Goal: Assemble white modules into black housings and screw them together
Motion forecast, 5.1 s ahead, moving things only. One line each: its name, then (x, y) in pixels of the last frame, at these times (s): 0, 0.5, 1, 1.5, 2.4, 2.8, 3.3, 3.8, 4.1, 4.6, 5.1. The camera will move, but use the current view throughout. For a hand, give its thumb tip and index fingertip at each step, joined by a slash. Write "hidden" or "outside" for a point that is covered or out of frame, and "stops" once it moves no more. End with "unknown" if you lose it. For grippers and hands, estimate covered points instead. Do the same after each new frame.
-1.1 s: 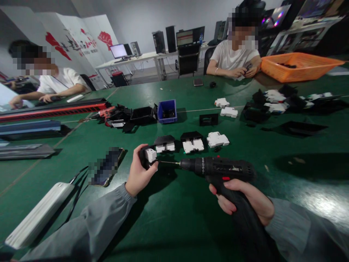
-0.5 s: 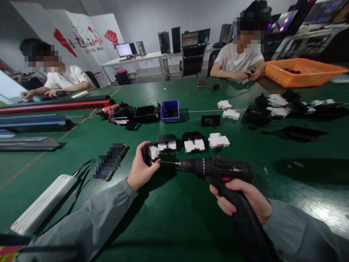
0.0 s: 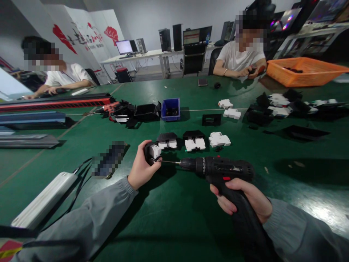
black cordless drill: (227, 172) (226, 172) (226, 172) (225, 172) (224, 169) (277, 143) (279, 150) (282, 151) stops
black housing with white module fitted: (153, 153) (154, 152) (155, 152) (156, 154) (146, 143) (145, 146) (140, 148) stops
black plastic housing: (194, 135) (194, 135) (194, 135) (194, 135) (194, 135) (194, 135) (194, 135) (194, 135) (194, 135) (193, 142) (167, 170)
white breaker module: (195, 144) (195, 144) (195, 144) (195, 144) (195, 144) (195, 144) (195, 144) (195, 144) (195, 144) (197, 148) (185, 175)
left hand: (160, 159)/(151, 141) (160, 158)/(150, 140) (161, 160)/(152, 141) (160, 161)/(154, 142) (145, 152)/(147, 135) (146, 156)/(146, 138) (163, 175)/(168, 172) (162, 176)/(163, 176) (162, 175)/(165, 175) (161, 173)/(165, 173) (164, 170)/(165, 158)
right hand: (223, 181)/(215, 194) (223, 181)/(214, 194) (222, 181)/(217, 194) (222, 181)/(214, 194) (225, 179)/(215, 190) (288, 156)/(271, 150) (285, 153)/(268, 150) (298, 156)/(302, 139) (186, 154)/(190, 134) (188, 157)/(189, 146) (180, 196)/(172, 171)

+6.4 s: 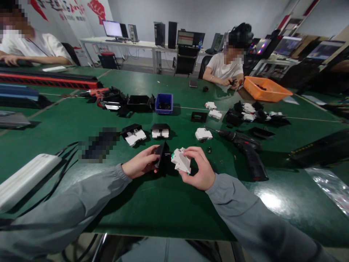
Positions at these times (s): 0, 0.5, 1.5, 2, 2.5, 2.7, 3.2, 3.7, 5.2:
black plastic housing: (160, 157) (164, 159) (172, 175) (162, 158) (163, 161) (164, 159) (165, 160) (165, 160) (188, 143)
white breaker module: (181, 161) (177, 164) (172, 177) (155, 154) (158, 158) (159, 156) (169, 160) (170, 162) (187, 143)
small black clip: (209, 151) (209, 151) (209, 151) (212, 151) (201, 148) (201, 148) (178, 163) (170, 167) hidden
left hand: (163, 157)/(165, 148) (165, 163)/(167, 148) (167, 181)/(178, 163) (156, 156)/(168, 152) (159, 160)/(169, 156) (160, 155)/(168, 154) (171, 174)/(171, 151) (172, 177)/(172, 152) (194, 149)/(193, 137)
right hand: (183, 171)/(183, 155) (176, 175)/(177, 155) (164, 201)/(168, 172) (207, 149)/(214, 150) (202, 146)/(203, 155) (201, 147)/(199, 154) (182, 168)/(180, 165) (174, 173)/(169, 171) (218, 143)/(211, 139)

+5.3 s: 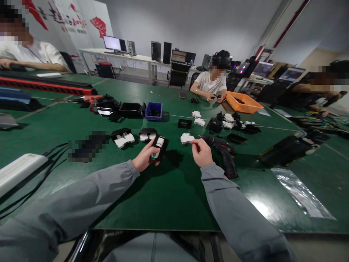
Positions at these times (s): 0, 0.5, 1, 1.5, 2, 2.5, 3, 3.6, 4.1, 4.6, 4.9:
black plastic housing: (160, 148) (149, 152) (149, 153) (151, 156) (151, 157) (152, 158) (151, 158) (149, 152) (151, 154) stops
white breaker module: (158, 146) (147, 151) (151, 153) (153, 156) (155, 157) (155, 159) (156, 160) (153, 154) (155, 156) (155, 157) (157, 159)
left hand: (161, 150)/(163, 140) (147, 150)/(153, 144) (151, 157)/(154, 144) (153, 162)/(156, 146) (155, 164)/(158, 148) (154, 167)/(158, 149) (155, 168)/(159, 150) (153, 160)/(153, 143) (154, 164)/(155, 144) (155, 164)/(156, 144) (154, 166)/(158, 146)
right hand: (194, 145)/(190, 144) (183, 147)/(181, 146) (158, 160)/(159, 159) (153, 166)/(156, 166) (157, 167)/(157, 169) (158, 167)/(165, 173) (175, 147)/(179, 151) (168, 156)/(167, 156) (154, 164)/(153, 163) (154, 165)/(153, 165) (154, 165)/(164, 173)

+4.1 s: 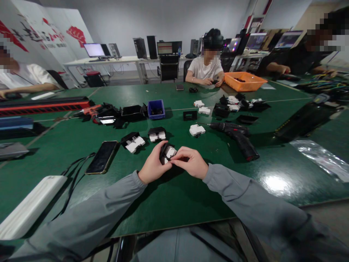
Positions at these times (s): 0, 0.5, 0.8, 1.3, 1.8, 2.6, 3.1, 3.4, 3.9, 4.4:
black plastic housing: (166, 152) (167, 153) (168, 153) (200, 149) (219, 138) (214, 136) stops
white breaker module: (170, 154) (170, 154) (172, 156) (203, 153) (222, 141) (217, 142) stops
black plastic housing: (157, 131) (157, 131) (157, 131) (157, 131) (157, 131) (165, 138) (169, 148) (164, 152) (153, 154) (146, 151)
white breaker module: (158, 136) (158, 136) (158, 136) (158, 136) (158, 136) (172, 139) (188, 140) (186, 142) (170, 153) (170, 153)
left hand: (171, 161)/(168, 142) (172, 162)/(168, 142) (171, 164)/(171, 143) (201, 159)/(205, 141) (223, 147)/(223, 130) (164, 152)/(164, 141) (164, 155)/(169, 144) (168, 157)/(165, 145) (157, 161)/(153, 145) (148, 156)/(147, 141)
right hand: (172, 161)/(171, 161) (173, 162)/(172, 162) (172, 162)/(184, 168) (168, 218)/(183, 209) (173, 194)/(185, 191) (172, 184)/(183, 185) (183, 149)/(185, 140) (180, 158)/(180, 148) (175, 146)/(174, 138) (176, 126)/(183, 121)

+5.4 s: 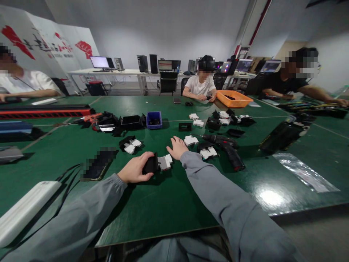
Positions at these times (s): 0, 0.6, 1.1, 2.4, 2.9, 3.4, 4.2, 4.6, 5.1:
black plastic housing: (151, 164) (151, 165) (151, 159) (141, 158) (144, 159) (149, 161) (154, 161) (152, 163) (150, 158)
white breaker module: (165, 162) (165, 162) (165, 162) (162, 164) (164, 166) (164, 162) (164, 161) (149, 162) (145, 156)
left hand: (151, 174)/(155, 156) (152, 174)/(155, 158) (151, 173)/(154, 155) (141, 152)/(152, 151) (142, 155)/(147, 153) (153, 159)/(154, 153) (153, 171)/(156, 151) (150, 165)/(155, 156) (144, 158)/(152, 153)
right hand: (168, 147)/(172, 139) (177, 160)/(181, 147) (177, 161)/(175, 151) (165, 175)/(166, 168) (167, 175)/(170, 166) (165, 172)/(170, 164) (161, 172)/(167, 166) (159, 175)/(156, 158) (178, 163)/(176, 162)

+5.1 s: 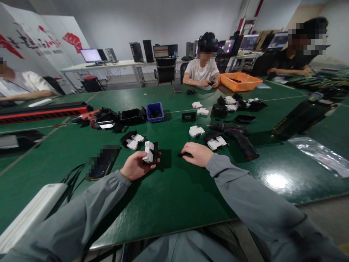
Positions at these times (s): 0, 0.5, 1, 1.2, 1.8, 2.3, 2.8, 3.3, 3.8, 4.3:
white breaker module: (148, 152) (160, 158) (160, 158) (158, 156) (160, 157) (162, 158) (161, 158) (161, 158) (149, 156) (148, 154)
small black clip: (181, 155) (164, 160) (170, 153) (177, 150) (166, 158) (164, 162) (164, 162) (163, 163) hidden hidden
left hand: (147, 154)/(156, 148) (164, 166)/(160, 150) (162, 164)/(159, 150) (161, 162)/(158, 150) (163, 165)/(160, 149) (165, 168)/(161, 148) (164, 168)/(161, 148) (164, 169)/(162, 149) (151, 157)/(157, 149) (150, 152)/(153, 149)
right hand: (185, 156)/(182, 155) (166, 163)/(165, 160) (172, 156)/(172, 157) (179, 153)/(179, 157) (170, 163)/(170, 161) (167, 165)/(168, 162) (167, 164)/(169, 163) (167, 165)/(167, 163) (168, 162)/(168, 160) (169, 161)/(168, 161)

